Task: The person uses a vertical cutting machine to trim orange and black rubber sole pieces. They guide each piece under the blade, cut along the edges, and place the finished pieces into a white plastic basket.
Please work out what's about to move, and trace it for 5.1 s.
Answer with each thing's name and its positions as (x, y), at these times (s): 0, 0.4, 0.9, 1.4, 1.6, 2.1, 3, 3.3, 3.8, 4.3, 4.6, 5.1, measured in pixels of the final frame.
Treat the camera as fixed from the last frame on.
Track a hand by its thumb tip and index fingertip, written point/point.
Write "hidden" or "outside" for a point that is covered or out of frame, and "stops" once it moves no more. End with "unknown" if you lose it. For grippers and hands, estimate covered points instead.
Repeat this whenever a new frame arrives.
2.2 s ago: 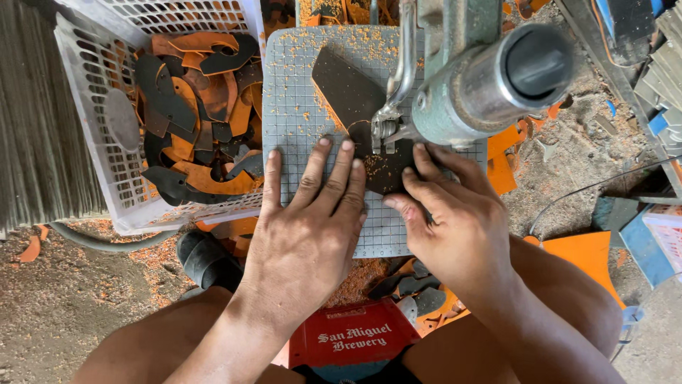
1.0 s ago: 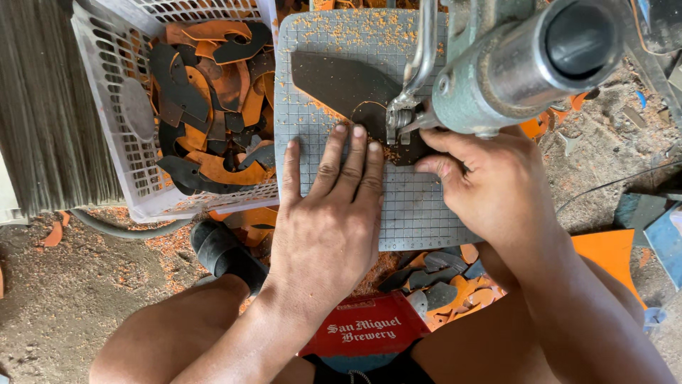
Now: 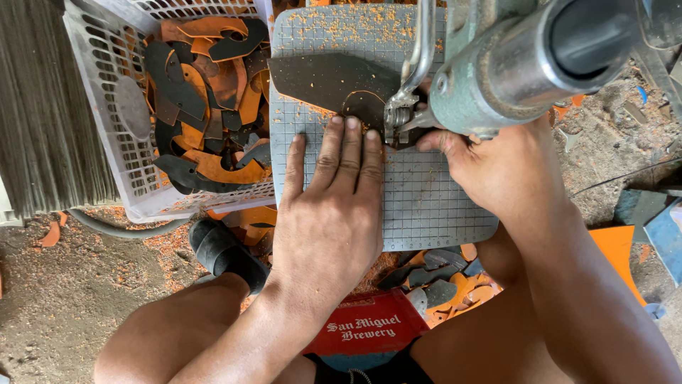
black and orange notched rubber piece: (350, 78) (347, 75) (344, 72) (340, 70) (327, 42) (218, 32) (171, 55) stops
curved black rubber sole piece: hidden hidden hidden hidden hidden hidden hidden (415, 312) (397, 197) (405, 198) (419, 194) (392, 185)
left hand: (361, 185)/(367, 134) (356, 183)/(364, 130) (357, 178)/(363, 124) (357, 168)/(364, 119) (347, 151)/(365, 114) (197, 94)/outside (195, 237)/(154, 179) (231, 243)/(191, 175) (342, 282)/(334, 236) (333, 253)/(337, 203) (344, 229)/(349, 202) (347, 228)/(336, 163)
right hand: (422, 139)/(424, 94) (431, 123)/(436, 94) (425, 111)/(441, 96) (442, 110)/(443, 92) (434, 103)/(439, 86) (545, 53)/(558, 36) (302, 236)/(300, 229) (461, 328)/(449, 307) (412, 365)/(396, 338) (436, 231)/(443, 196) (452, 216)/(465, 175) (438, 219)/(438, 189)

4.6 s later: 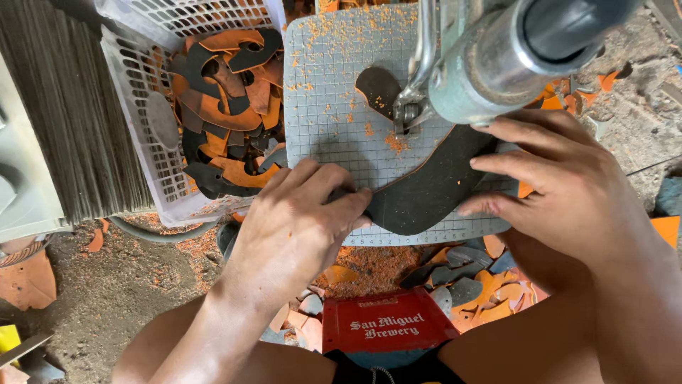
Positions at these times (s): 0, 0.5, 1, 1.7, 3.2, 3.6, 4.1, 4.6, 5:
curved black rubber sole piece: (435, 188) (407, 180) (388, 162) (393, 158) (394, 151) (400, 150) (401, 149) (406, 147) (397, 149)
left hand: (360, 224)/(364, 198) (363, 223)/(350, 160) (345, 191)/(338, 128) (348, 186)/(343, 120) (370, 191)/(343, 135) (385, 195)/(355, 147) (397, 193)/(365, 150) (405, 206)/(372, 151) (357, 216)/(355, 179)
right hand: (471, 209)/(483, 166) (456, 212)/(455, 182) (453, 188)/(444, 175) (454, 180)/(446, 165) (461, 146)/(476, 114) (462, 103)/(471, 110) (466, 84)/(473, 79) (482, 79)/(491, 62) (431, 166)/(445, 133)

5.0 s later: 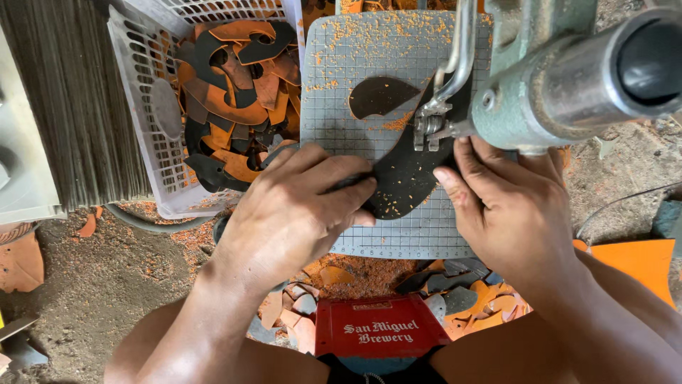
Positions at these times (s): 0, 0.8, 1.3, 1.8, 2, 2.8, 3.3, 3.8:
curved black rubber sole piece: (413, 160) (422, 155) (423, 153) (422, 152) (421, 150) (418, 141) (417, 136) (413, 133)
left hand: (368, 227)/(369, 188) (414, 229)/(397, 205) (432, 223)/(411, 204) (440, 220)/(416, 200) (441, 216)/(416, 199) (357, 139)/(358, 90) (419, 229)/(397, 153) (436, 227)/(400, 155)
right hand: (446, 179)/(463, 147) (454, 150)/(453, 119) (454, 142)/(449, 105) (462, 141)/(451, 96) (458, 136)/(455, 86) (434, 223)/(460, 169) (450, 213)/(458, 167) (457, 197)/(458, 149)

